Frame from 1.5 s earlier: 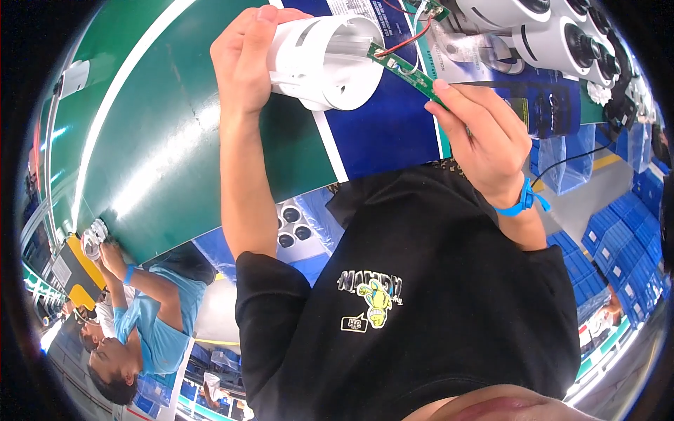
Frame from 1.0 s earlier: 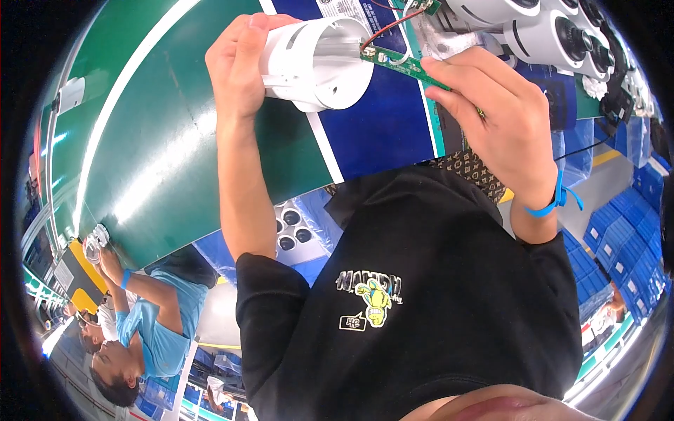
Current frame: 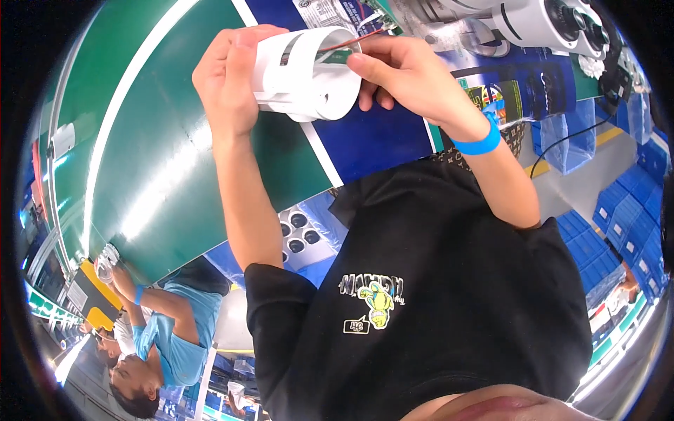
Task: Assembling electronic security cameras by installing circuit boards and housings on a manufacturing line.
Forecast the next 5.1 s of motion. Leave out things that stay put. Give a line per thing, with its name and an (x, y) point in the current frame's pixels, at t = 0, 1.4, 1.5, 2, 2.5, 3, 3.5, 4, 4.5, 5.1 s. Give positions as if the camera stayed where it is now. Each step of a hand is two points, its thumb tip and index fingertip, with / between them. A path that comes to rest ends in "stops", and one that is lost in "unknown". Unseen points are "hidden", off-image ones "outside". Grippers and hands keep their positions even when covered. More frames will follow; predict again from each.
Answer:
white cylindrical camera housing: (303, 76) (286, 95) (287, 92) (283, 87) (277, 74) (278, 64) (281, 58) (281, 48) (286, 48) (280, 42)
green circuit board with buttons: (385, 21) (372, 59) (387, 55) (398, 60) (374, 52) (343, 73) (334, 71) (321, 58) (293, 65) (287, 58)
left hand: (243, 33)/(271, 33) (236, 51)/(266, 50) (237, 48)/(267, 48) (230, 43)/(267, 43) (210, 35)/(257, 32) (203, 31)/(261, 23) (216, 26)/(256, 27) (227, 18)/(257, 27) (239, 16)/(260, 21) (209, 13)/(262, 13)
right hand: (344, 62)/(339, 68) (363, 39)/(354, 21) (383, 32)/(381, 10) (416, 76)/(416, 32) (395, 78)/(390, 25) (365, 100)/(372, 68) (345, 99)/(338, 72) (332, 71)/(321, 64) (328, 66)/(320, 63) (304, 62)/(309, 49)

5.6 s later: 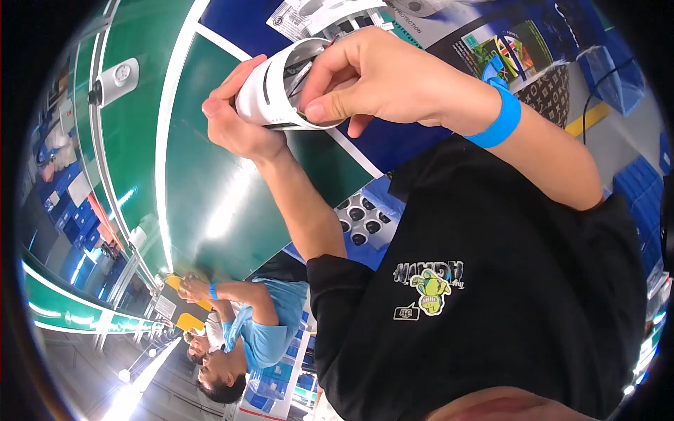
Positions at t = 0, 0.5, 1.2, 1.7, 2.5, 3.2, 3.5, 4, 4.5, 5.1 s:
white cylindrical camera housing: (279, 87) (301, 89) (297, 84) (296, 93) (320, 67) (319, 80) (332, 76) (387, 77) (378, 61) (351, 69)
white ribbed motor assembly: (345, 15) (366, 23) (395, 74) (361, 84) (389, 69) (389, 76) (398, 74) (420, 82) (411, 42) (384, 61)
left hand: (196, 110)/(248, 66) (217, 95)/(257, 68) (218, 79)/(260, 61) (228, 81)/(273, 66) (283, 54)/(286, 42) (274, 94)/(262, 69) (287, 106)/(260, 77) (393, 110)/(351, 39) (391, 94)/(368, 54) (377, 77)/(342, 82)
right hand: (304, 114)/(306, 111) (409, 2)/outside (431, 96)/(348, 23) (374, 99)/(344, 125) (381, 110)/(378, 8) (395, 109)/(369, 41) (405, 117)/(381, 21) (439, 98)/(441, 25) (419, 65)/(403, 13) (386, 88)/(363, 58)

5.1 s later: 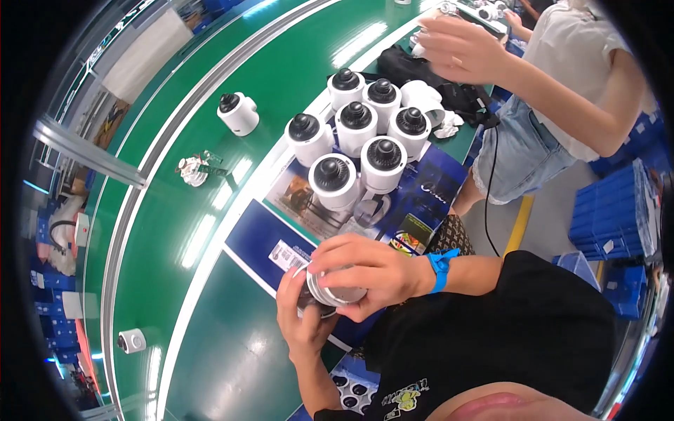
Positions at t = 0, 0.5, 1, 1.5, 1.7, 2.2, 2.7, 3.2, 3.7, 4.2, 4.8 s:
white cylindrical camera housing: (319, 295) (322, 281) (327, 281) (330, 275) (323, 270) (327, 257) (333, 261) (338, 260) (330, 261) (341, 264) (342, 259)
white ribbed motor assembly: (337, 284) (338, 264) (332, 271) (336, 267) (333, 256) (340, 240) (347, 244) (350, 248) (327, 260) (324, 266) (318, 264)
left hand: (337, 297)/(315, 304) (343, 292)/(318, 285) (354, 291)/(308, 249) (357, 285)/(315, 251) (354, 281)/(310, 245) (355, 271)/(310, 237) (359, 270)/(315, 233) (364, 272)/(318, 231) (363, 278)/(293, 247) (354, 282)/(334, 235) (336, 270)/(325, 230)
right hand: (341, 300)/(323, 283) (347, 284)/(332, 251) (347, 287)/(326, 259) (344, 285)/(326, 256) (342, 273)/(330, 239) (351, 261)/(351, 221) (349, 260)/(335, 235) (350, 267)/(344, 242) (361, 302)/(340, 203) (354, 291)/(315, 228) (356, 285)/(316, 229)

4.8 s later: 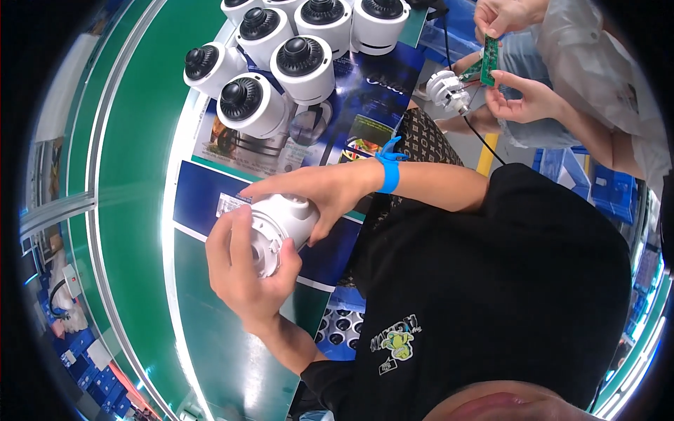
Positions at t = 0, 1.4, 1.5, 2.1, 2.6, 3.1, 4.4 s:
white cylindrical camera housing: (284, 223) (270, 221) (266, 230) (269, 233) (261, 244) (260, 221) (132, 211)
green circuit board with buttons: hidden hidden hidden (306, 219) (304, 203) (306, 203) hidden
white ribbed motor assembly: (259, 242) (285, 210) (283, 215) (269, 187) (255, 197) (259, 173) hidden
left hand: (282, 241)/(246, 207) (315, 219)/(252, 171) (325, 225)/(251, 173) (313, 225)/(261, 175) (309, 234)/(248, 184) (342, 257)/(228, 180) (167, 224)/(124, 203)
right hand: (316, 240)/(243, 197) (301, 228)/(269, 175) (300, 231)/(269, 179) (322, 239)/(277, 179) (320, 192)/(266, 199) (325, 206)/(269, 166) (308, 205)/(302, 206)

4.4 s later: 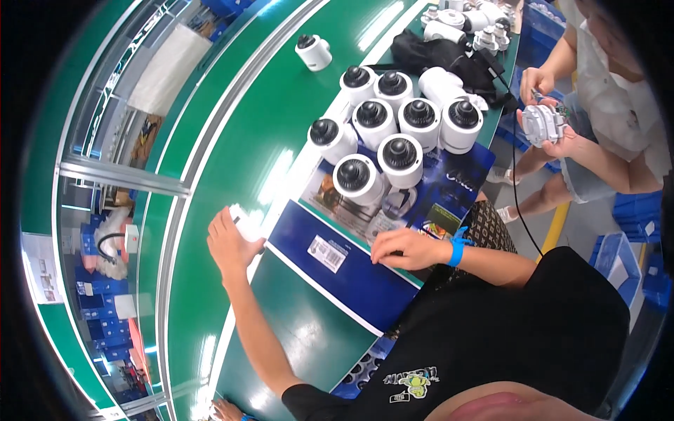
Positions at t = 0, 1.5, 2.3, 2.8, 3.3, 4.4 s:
white cylindrical camera housing: (246, 223) (244, 297) stops
white cylindrical camera housing: (313, 53) (313, 53) (261, 173) (357, 247) (365, 250) (360, 254)
left hand: (259, 240)/(227, 210) (248, 140)/(219, 129) (238, 206)/(247, 192) (348, 266)/(335, 229) (319, 253)/(329, 246) (322, 259)/(331, 251)
right hand: (382, 262)/(377, 261) (384, 252)/(383, 256) (383, 257)/(378, 250) (377, 276)/(361, 213) (380, 272)/(364, 227) (380, 275)/(377, 261)

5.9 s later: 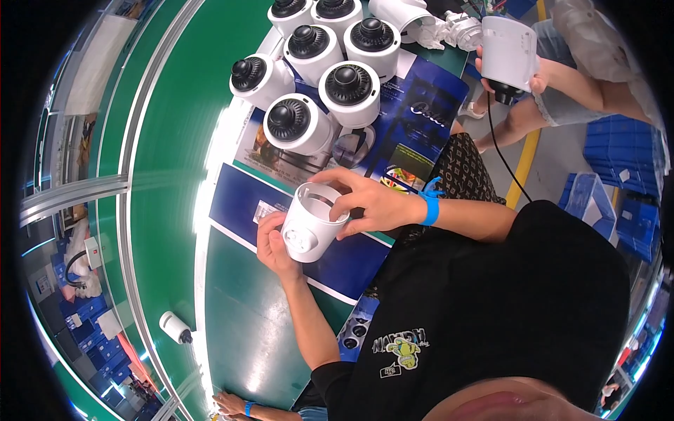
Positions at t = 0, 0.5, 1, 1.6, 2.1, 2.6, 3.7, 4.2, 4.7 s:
right hand: (343, 239)/(337, 223) (343, 238)/(336, 222) (344, 240)/(337, 221) (344, 239)/(337, 221) (344, 240)/(337, 221) (343, 239)/(337, 222) (341, 234)/(330, 214) (338, 228)/(332, 205) (340, 233)/(334, 210)

